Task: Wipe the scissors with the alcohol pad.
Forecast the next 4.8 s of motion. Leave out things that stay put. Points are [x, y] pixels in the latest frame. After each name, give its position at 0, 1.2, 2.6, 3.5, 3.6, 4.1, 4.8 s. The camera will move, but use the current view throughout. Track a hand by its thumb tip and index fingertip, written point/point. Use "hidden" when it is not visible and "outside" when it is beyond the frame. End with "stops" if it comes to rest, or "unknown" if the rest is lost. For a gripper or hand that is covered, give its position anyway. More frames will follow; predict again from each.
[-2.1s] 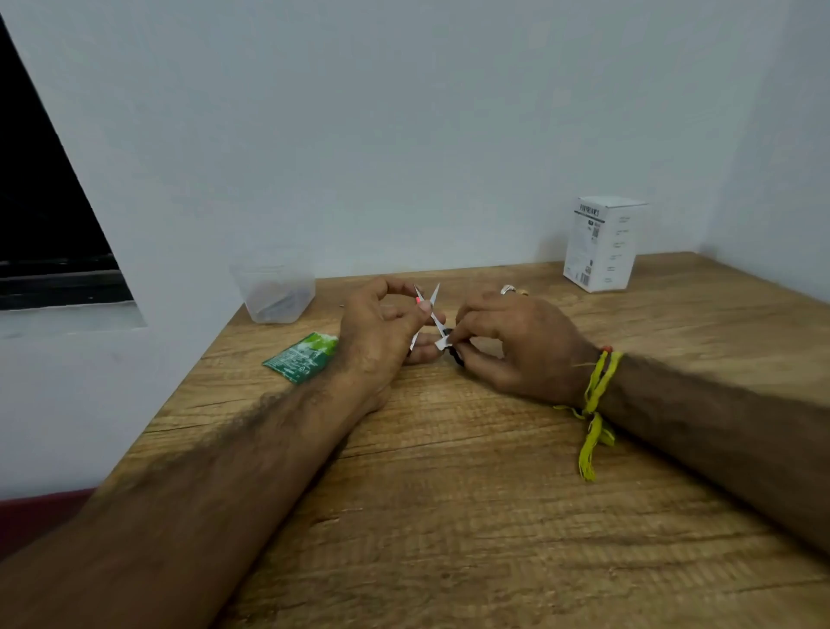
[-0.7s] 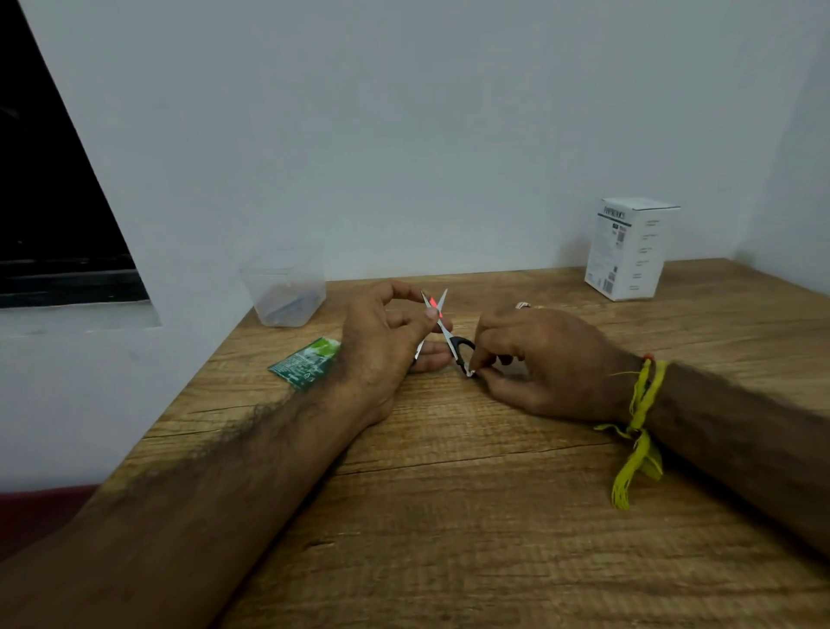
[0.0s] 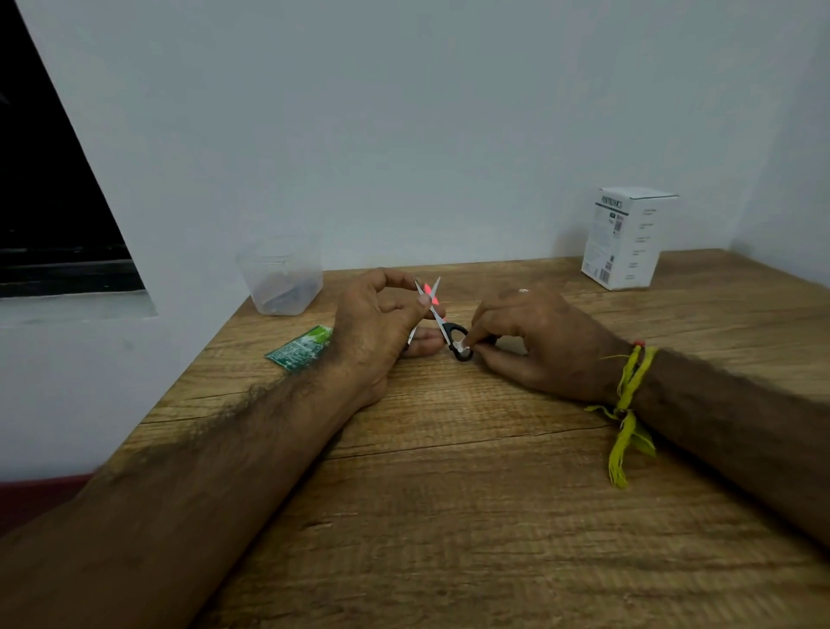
white alcohol pad: [462, 348] [455, 326] hidden [471, 325] [473, 324] [475, 319] [473, 284]
right hand: [478, 352]/[468, 351] [472, 329]/[467, 331] [480, 349]/[475, 346] [477, 323]/[475, 341] [477, 320]/[476, 338] [479, 312]/[477, 325] [482, 295]/[476, 287]

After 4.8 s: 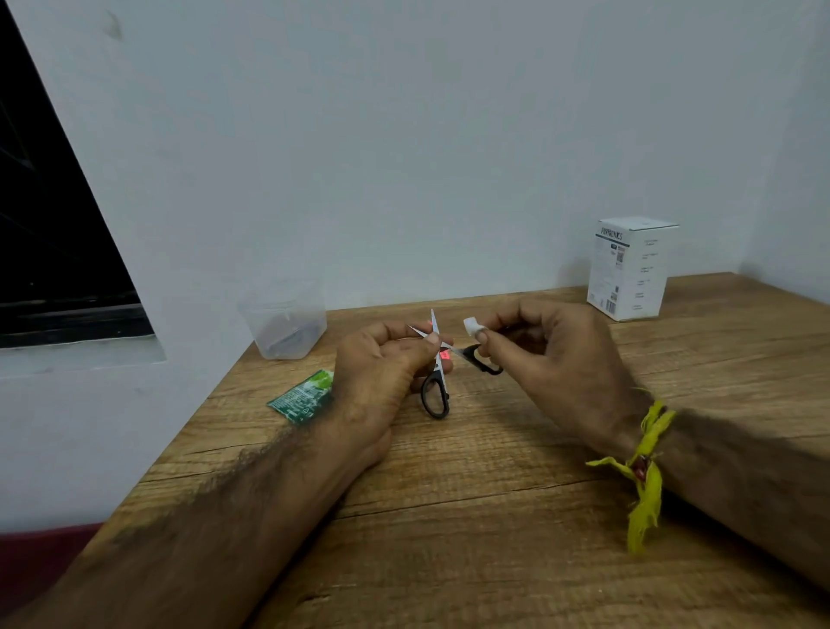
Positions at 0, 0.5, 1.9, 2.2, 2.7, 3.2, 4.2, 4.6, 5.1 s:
small black-handled scissors: [445, 361] [448, 350] [446, 352] [447, 355] [448, 353] [448, 355] [454, 362] [444, 358] [447, 341]
white alcohol pad: [473, 327] [460, 350] [459, 379] [458, 382] [462, 388] [463, 392] [472, 408] [462, 393] [464, 364]
right hand: [482, 337]/[476, 330] [467, 360]/[460, 355] [459, 375]/[461, 391] [459, 381]/[468, 405] [457, 386]/[466, 406] [462, 391]/[468, 410] [480, 405]/[477, 415] [465, 389]/[468, 405] [461, 364]/[462, 375]

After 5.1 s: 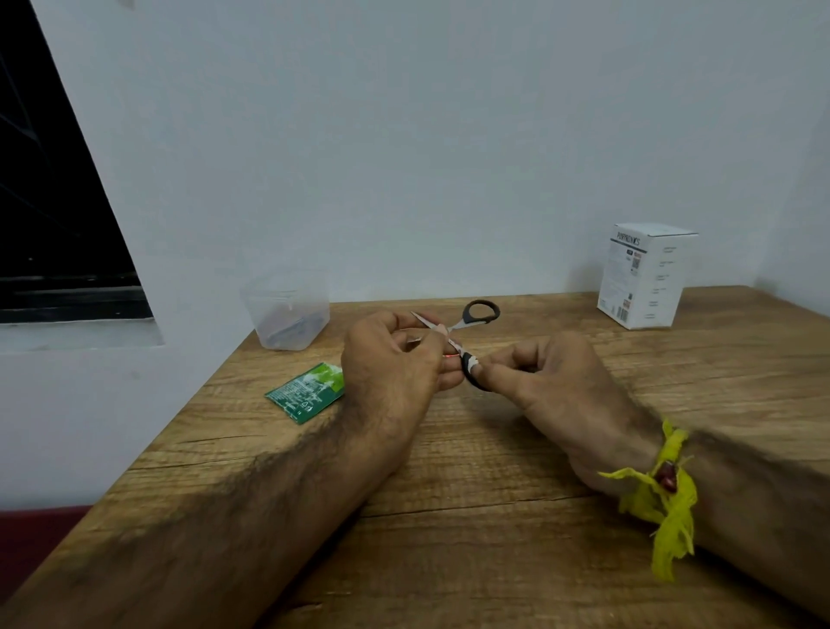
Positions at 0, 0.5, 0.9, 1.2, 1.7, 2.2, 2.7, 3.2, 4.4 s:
small black-handled scissors: [455, 340] [453, 369] [454, 383] [456, 382] [456, 375] [494, 388] [496, 384] [489, 385] [481, 386]
white alcohol pad: [472, 364] [454, 402] [459, 388] [463, 378] [469, 362] [463, 339] [468, 336] [462, 347] [464, 353]
left hand: [437, 328]/[439, 324] [443, 355]/[448, 347] [446, 365]/[455, 351] [443, 361]/[451, 350] [451, 351]/[451, 337] [483, 364]/[472, 343] [478, 362]/[464, 337] [475, 365]/[461, 341] [457, 348]/[460, 334]
right hand: [469, 364]/[469, 376] [478, 373]/[461, 377] [472, 392]/[454, 397] [477, 404]/[462, 409] [491, 365]/[480, 363] [478, 330]/[471, 331] [482, 336]/[472, 331] [482, 345]/[468, 336] [488, 354]/[468, 346]

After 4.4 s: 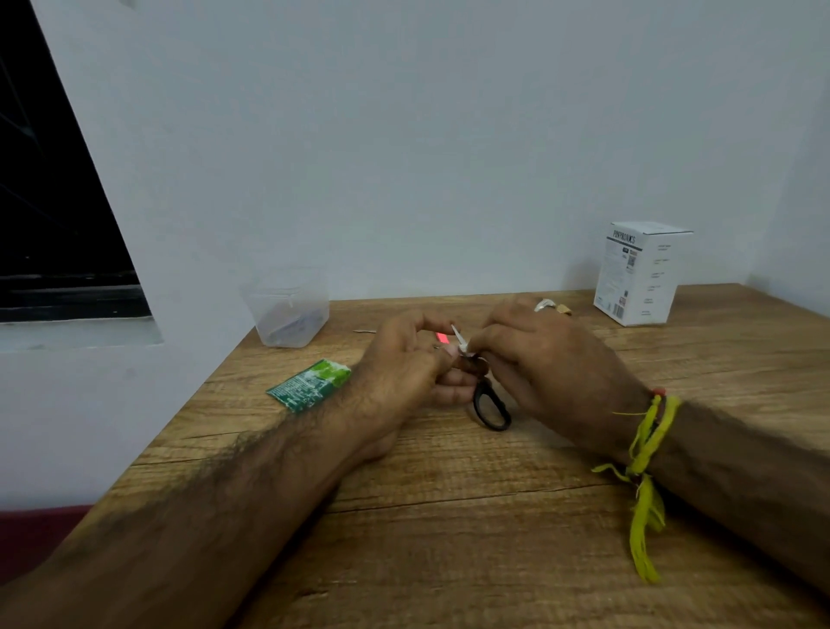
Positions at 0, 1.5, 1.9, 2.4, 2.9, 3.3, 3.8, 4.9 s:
small black-handled scissors: [481, 381] [472, 375] [470, 373] [470, 373] [466, 370] [459, 364] [457, 359] [455, 356]
white alcohol pad: [464, 349] [466, 375] [465, 376] [468, 374] [471, 368] [457, 384] [456, 379] [448, 388]
left hand: [457, 344]/[459, 331] [449, 351]/[450, 338] [448, 351]/[449, 339] [447, 348]/[448, 336] [442, 344]/[443, 331] [442, 342]/[443, 329] [457, 352]/[445, 341] [456, 348]/[444, 339]
right hand: [487, 350]/[468, 342] [482, 372]/[471, 371] [482, 375]/[471, 376] [485, 374]/[472, 374] [484, 380]/[472, 381] [479, 388]/[468, 390] [473, 387]/[460, 384] [467, 385]/[458, 379]

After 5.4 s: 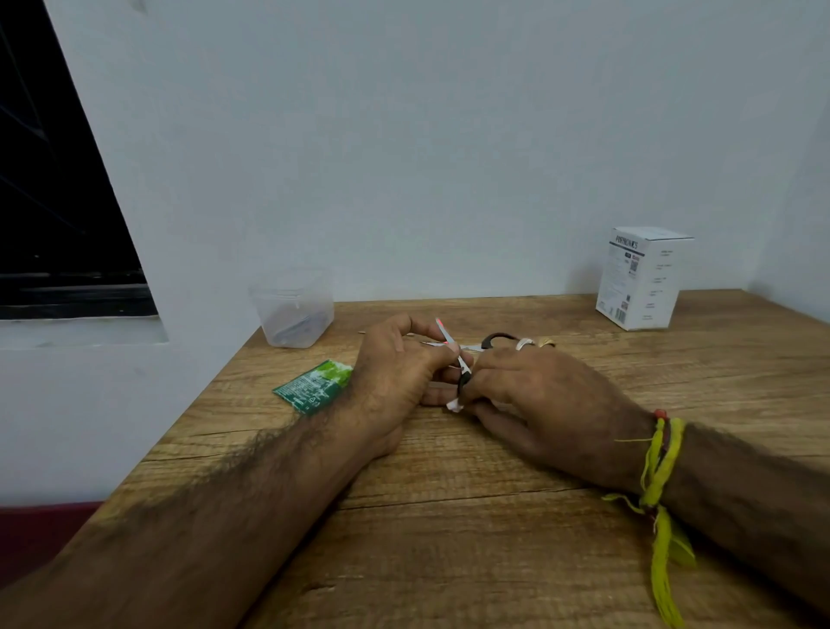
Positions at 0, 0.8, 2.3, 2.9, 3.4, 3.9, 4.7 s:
white alcohol pad: [454, 405] [476, 415] [463, 376] [459, 367] [462, 363] hidden hidden
right hand: [467, 401]/[464, 406] [483, 415]/[475, 419] [469, 380]/[461, 378] [472, 365]/[465, 363] [470, 358]/[465, 359] [476, 367]/[464, 359] [473, 374]/[466, 378]

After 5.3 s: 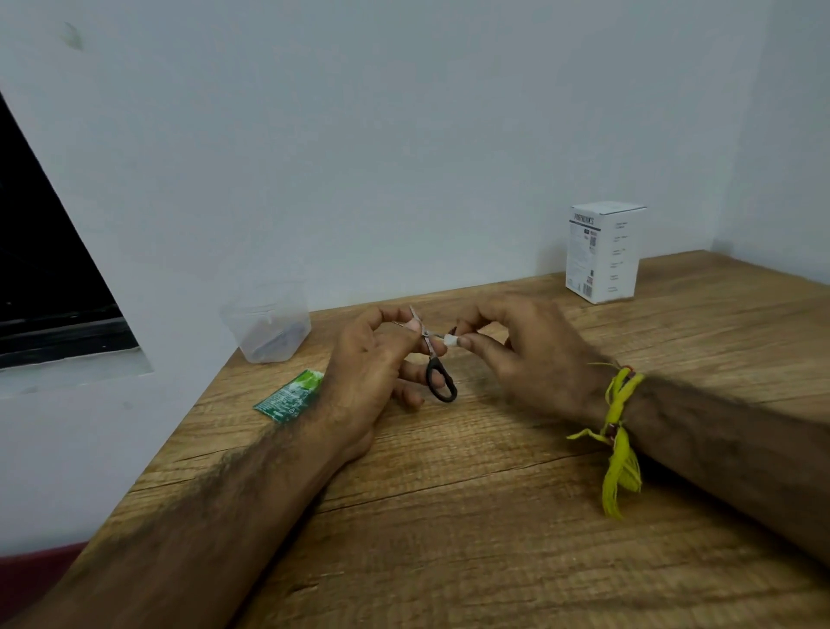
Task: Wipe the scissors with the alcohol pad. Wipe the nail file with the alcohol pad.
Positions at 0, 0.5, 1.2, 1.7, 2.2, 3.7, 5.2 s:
small black-handled scissors: [433, 354] [438, 331] [432, 331] [431, 339] [424, 335] [242, 272] [268, 328]
white alcohol pad: [450, 340] [462, 321] [456, 324] [450, 329] [456, 310] [375, 292] [484, 273]
left hand: [419, 319]/[419, 318] [431, 354]/[429, 342] [426, 341]/[425, 337] [432, 340]/[428, 341] [427, 331]/[427, 334] [238, 277]/[229, 253] [442, 317]/[410, 316]
right hand: [462, 338]/[460, 338] [472, 325]/[466, 321] [469, 321]/[461, 322] [460, 329]/[454, 331] [466, 307]/[464, 310] [380, 292]/[380, 293] [488, 273]/[485, 276]

